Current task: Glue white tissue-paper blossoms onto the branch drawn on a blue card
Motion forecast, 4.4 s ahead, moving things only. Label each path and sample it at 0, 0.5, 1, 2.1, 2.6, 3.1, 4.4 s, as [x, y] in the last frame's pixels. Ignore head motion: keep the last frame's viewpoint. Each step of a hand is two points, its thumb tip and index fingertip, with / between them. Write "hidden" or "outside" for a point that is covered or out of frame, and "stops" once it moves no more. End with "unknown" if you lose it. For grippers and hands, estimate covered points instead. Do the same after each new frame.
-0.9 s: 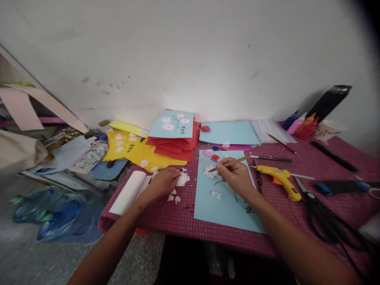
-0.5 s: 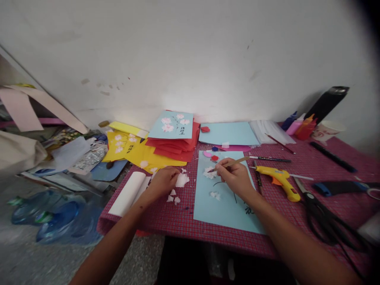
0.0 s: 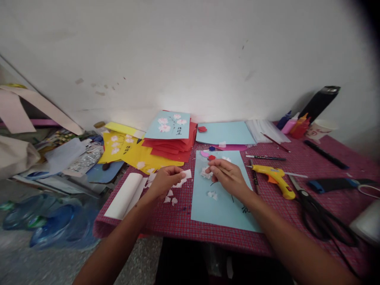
thin wooden-handled paintbrush: [224, 171] [222, 177] [220, 174] [223, 173] [221, 174] [224, 173] [222, 179]
small white tissue-paper petal: [187, 174] [200, 175] [201, 177] [202, 176] [202, 178] [203, 175] [201, 178]
left hand: [186, 174]/[184, 176] [198, 174]/[196, 179] [202, 179]/[197, 181] [201, 177]/[200, 176] [204, 180]/[200, 181] [208, 181]/[205, 179] [204, 183]/[201, 184]
right hand: [212, 167]/[209, 165] [207, 177]/[206, 168] [205, 176]/[210, 172] [208, 175]/[212, 171] [206, 177]/[211, 172] [208, 172]/[213, 169] [207, 178]/[209, 176]

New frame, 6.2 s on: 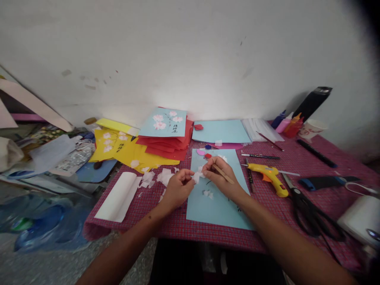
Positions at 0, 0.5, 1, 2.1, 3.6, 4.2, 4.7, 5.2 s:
thin wooden-handled paintbrush: [221, 172] [223, 171] [218, 179] [214, 184] [220, 172] [223, 170] [211, 185] [218, 175]
small white tissue-paper petal: [196, 177] [191, 177] [186, 170] [195, 176] [197, 180] [196, 177] [184, 168] [196, 179]
small white tissue-paper petal: hidden [201, 172] [197, 191] stops
small white tissue-paper petal: hidden hidden hidden hidden hidden [203, 170] [200, 200] [200, 200]
left hand: [196, 181]/[195, 176] [191, 179]/[191, 177] [187, 172]/[185, 172] [197, 177]/[195, 182] [198, 182]/[195, 185] [195, 180]/[193, 184] [184, 172]/[183, 175] [197, 185]/[198, 181]
right hand: [205, 172]/[209, 168] [208, 170]/[211, 166] [205, 176]/[197, 172] [201, 181]/[201, 177] [205, 173]/[207, 171] [210, 168]/[212, 167] [203, 190]/[201, 187] [202, 176]/[206, 174]

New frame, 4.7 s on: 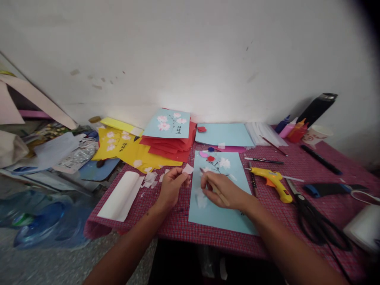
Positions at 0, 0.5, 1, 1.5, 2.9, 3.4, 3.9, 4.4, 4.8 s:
thin wooden-handled paintbrush: [215, 188] [222, 177] [220, 178] [222, 177] [227, 170] [226, 166] [223, 165] stops
small white tissue-paper petal: [188, 169] [200, 181] [201, 180] [200, 177] [200, 168] [202, 170] stops
left hand: [188, 174]/[187, 177] [201, 187]/[202, 183] [201, 180]/[202, 185] [201, 181]/[200, 176] [200, 171]/[201, 168] [203, 171]/[201, 170] [204, 173]/[204, 172] [204, 175]/[204, 174] [202, 172]/[202, 171]
right hand: [207, 193]/[204, 189] [206, 178]/[210, 176] [206, 178]/[209, 177] [207, 177]/[211, 175] [213, 166]/[209, 169] [213, 164]/[211, 169] [214, 166]/[210, 167] [212, 165]/[216, 171] [212, 167]/[211, 167]

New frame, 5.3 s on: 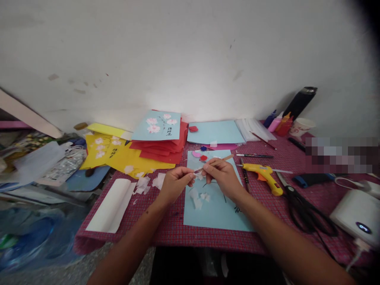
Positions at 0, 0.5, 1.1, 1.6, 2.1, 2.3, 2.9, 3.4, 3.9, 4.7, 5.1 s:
thin wooden-handled paintbrush: [214, 163] [221, 159] [219, 160] [217, 163] [210, 168] [210, 169] [211, 167] [211, 169] [210, 168] [216, 162] [217, 162]
small white tissue-paper petal: [195, 173] [189, 177] hidden hidden hidden hidden hidden hidden hidden hidden hidden
small white tissue-paper petal: [194, 194] [194, 194] [195, 193] [189, 179] [190, 178] [190, 177] [191, 176] [193, 179] [194, 180] [190, 180] [192, 186]
left hand: [194, 174]/[193, 174] [185, 179]/[192, 175] [193, 202]/[198, 192] [189, 176]/[190, 179] [190, 174]/[190, 179] [189, 178]/[191, 177] [192, 177]/[192, 177] [194, 180]/[196, 179] [195, 180]/[196, 180] [188, 178]/[192, 177] [186, 182]/[194, 177]
right hand: [204, 165]/[206, 172] [212, 159]/[214, 163] [210, 159]/[213, 163] [208, 164]/[210, 167] [199, 171]/[201, 176] [200, 170]/[202, 176] [200, 169]/[200, 174] [200, 173]/[199, 176] [199, 174]/[199, 174] [207, 162]/[209, 167] [207, 161]/[210, 166]

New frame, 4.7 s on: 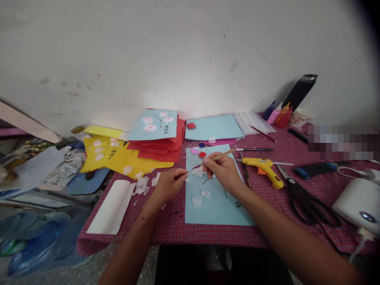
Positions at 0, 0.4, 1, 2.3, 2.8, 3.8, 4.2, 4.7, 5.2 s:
thin wooden-handled paintbrush: [214, 158] [214, 158] [216, 157] [214, 167] [213, 162] [208, 163] [208, 163] [208, 163] [218, 156]
small white tissue-paper petal: [188, 178] [192, 186] stops
small white tissue-paper petal: [197, 201] [197, 201] [197, 201] [190, 176] [192, 175] [192, 177] [193, 177] [193, 176] [190, 178]
left hand: [187, 176]/[190, 175] [184, 180]/[193, 175] [197, 215]/[200, 200] [190, 178]/[192, 178] [191, 178]/[193, 181] [194, 179]/[197, 179] [194, 180]/[197, 180] [192, 179]/[195, 177] [188, 179]/[191, 176]
right hand: [204, 159]/[207, 164] [204, 158]/[208, 163] [205, 157]/[208, 162] [202, 170]/[204, 172] [200, 167]/[203, 169] [197, 172]/[197, 172] [196, 174]/[196, 172] [195, 169]/[197, 177] [206, 157]/[209, 163]

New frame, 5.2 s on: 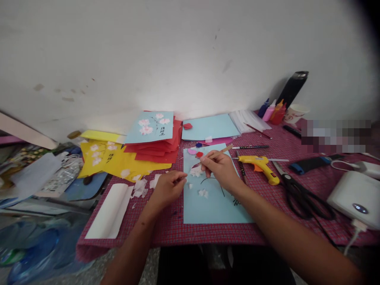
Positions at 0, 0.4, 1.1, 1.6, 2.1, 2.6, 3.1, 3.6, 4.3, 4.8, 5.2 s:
thin wooden-handled paintbrush: [214, 156] [215, 154] [215, 154] [208, 161] [208, 161] [208, 161] [208, 161] [205, 164] [205, 165] [203, 168] [201, 169]
small white tissue-paper petal: hidden hidden hidden [159, 178] [159, 178] [159, 179] [159, 177] [180, 181] [183, 184] stops
left hand: [185, 180]/[189, 177] [194, 194]/[201, 187] [168, 175]/[170, 169] [161, 188]/[164, 186] [161, 190]/[166, 187] [161, 186]/[164, 190] [158, 178]/[160, 178] [181, 180]/[181, 179] [183, 181]/[183, 184] [182, 180]/[184, 179] [180, 177]/[184, 178]
right hand: [201, 157]/[205, 163] [204, 154]/[207, 160] [204, 154]/[208, 160] [197, 163]/[201, 165] [197, 163]/[201, 166] [197, 164]/[201, 165] [196, 164]/[201, 165] [194, 170]/[197, 177] [195, 170]/[200, 180] [192, 173]/[197, 180] [190, 175]/[193, 179]

